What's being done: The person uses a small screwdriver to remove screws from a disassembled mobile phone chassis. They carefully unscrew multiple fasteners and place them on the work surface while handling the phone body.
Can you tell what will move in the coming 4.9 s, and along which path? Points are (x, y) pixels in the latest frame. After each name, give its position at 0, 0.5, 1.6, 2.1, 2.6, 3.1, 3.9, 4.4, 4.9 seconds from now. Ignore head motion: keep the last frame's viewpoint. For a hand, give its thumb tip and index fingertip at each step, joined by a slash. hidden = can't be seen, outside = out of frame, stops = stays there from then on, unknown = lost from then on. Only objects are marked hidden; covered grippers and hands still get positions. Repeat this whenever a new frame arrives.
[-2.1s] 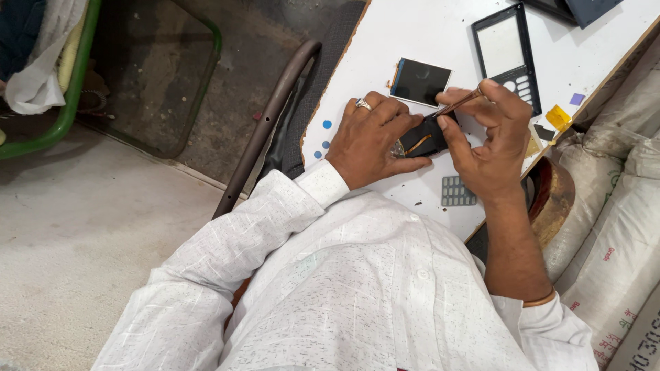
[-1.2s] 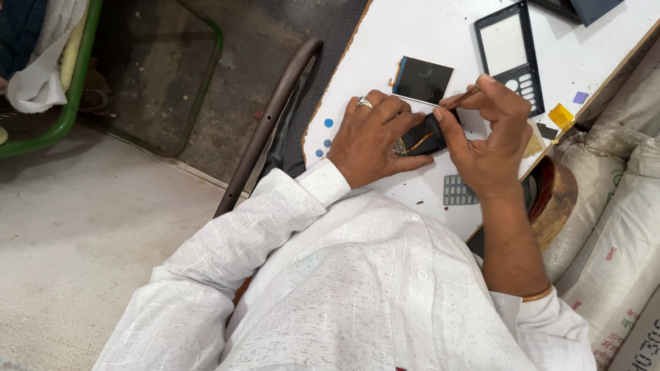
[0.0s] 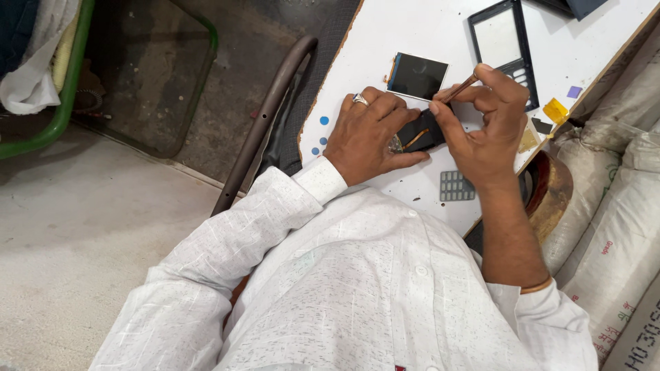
copper-coloured precision screwdriver: (458, 90) (447, 99) (446, 99) (544, 109) (513, 136) (515, 138) (512, 139) (495, 146) (457, 155)
tiny screw: hidden hidden hidden hidden hidden hidden (398, 134) (402, 158) (405, 162)
left hand: (424, 165)/(411, 119) (424, 164)/(411, 118) (425, 164)/(412, 117) (424, 166)/(411, 118) (403, 158)/(393, 115) (432, 153)/(443, 146) (388, 143)/(387, 138) (394, 159)/(398, 144) (397, 164)/(396, 149)
right hand: (434, 101)/(478, 73) (431, 104)/(468, 82) (432, 102)/(464, 85) (497, 113)/(579, 104) (490, 139)/(554, 133) (494, 141)/(560, 137) (492, 142)/(554, 137) (474, 150)/(537, 139) (434, 164)/(491, 144)

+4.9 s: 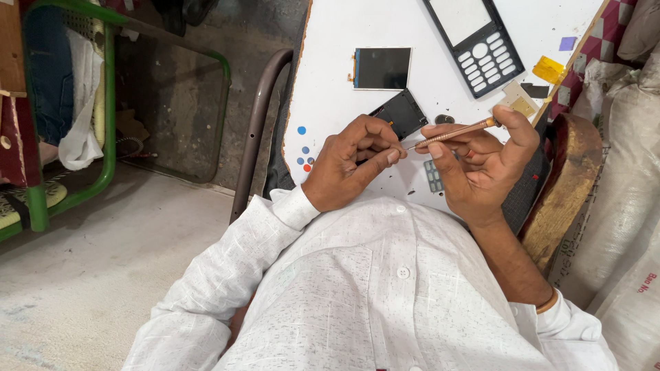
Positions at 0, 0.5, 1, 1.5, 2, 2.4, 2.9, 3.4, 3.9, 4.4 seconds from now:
copper-coloured precision screwdriver: (456, 133) (449, 135) (451, 135) (448, 136) (443, 139) (449, 135) (453, 135) (453, 137) (461, 128) (450, 130)
tiny screw: (403, 150) (403, 152) (404, 152) (403, 153) (402, 154) (404, 151) (404, 150) (406, 152) (414, 138) (414, 134)
left hand: (395, 154)/(392, 138) (395, 157)/(391, 141) (395, 156)/(390, 142) (394, 156)/(389, 141) (395, 157)/(386, 140) (394, 152)/(386, 142) (401, 163)/(402, 137) (404, 162)/(404, 155) (403, 169)/(401, 126) (401, 160)/(394, 105)
right hand: (434, 147)/(490, 114) (431, 148)/(483, 112) (433, 147)/(486, 110) (432, 148)/(481, 112) (430, 149)/(477, 115) (435, 145)/(485, 110) (439, 144)/(492, 113) (436, 149)/(489, 116) (447, 137)/(500, 113) (439, 135)/(478, 112)

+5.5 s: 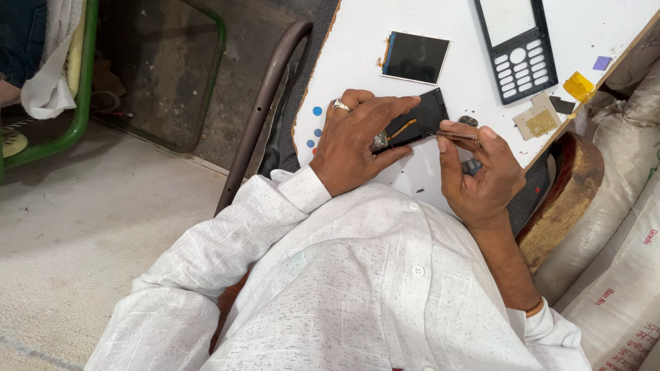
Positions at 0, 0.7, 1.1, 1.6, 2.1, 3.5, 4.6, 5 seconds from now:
copper-coloured precision screwdriver: (457, 137) (464, 138) (468, 138) (448, 131) (435, 118) (450, 115) (436, 118) (445, 118)
black phone chassis with orange flex cable: (402, 126) (413, 126) (415, 127) (406, 123) (397, 117) (406, 113) stops
left hand: (411, 157)/(416, 98) (419, 156)/(425, 104) (419, 158)/(426, 107) (411, 151)/(416, 101) (400, 144)/(402, 96) (408, 139)/(412, 90) stops
right hand: (445, 138)/(482, 126) (453, 142)/(488, 128) (455, 139)/(492, 124) (435, 133)/(464, 118) (424, 124)/(450, 102) (433, 115)/(462, 97) (428, 124)/(451, 99) (431, 120)/(458, 101)

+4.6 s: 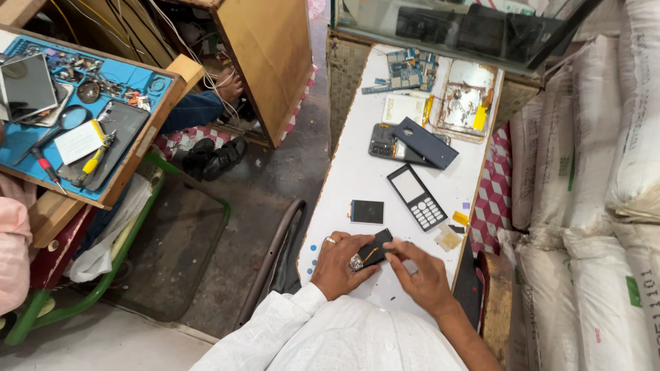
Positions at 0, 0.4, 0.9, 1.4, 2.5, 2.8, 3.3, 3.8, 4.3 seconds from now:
copper-coloured precision screwdriver: (392, 254) (398, 252) (406, 250) (405, 257) (407, 252) (405, 252) (400, 255) (407, 251) (406, 253)
right hand: (388, 259)/(397, 239) (390, 256)/(401, 240) (399, 258)/(414, 239) (399, 262)/(411, 246) (398, 257)/(416, 241) (399, 259)/(412, 242) (395, 260)/(405, 244) (402, 259)/(415, 238) (397, 254)/(413, 243)

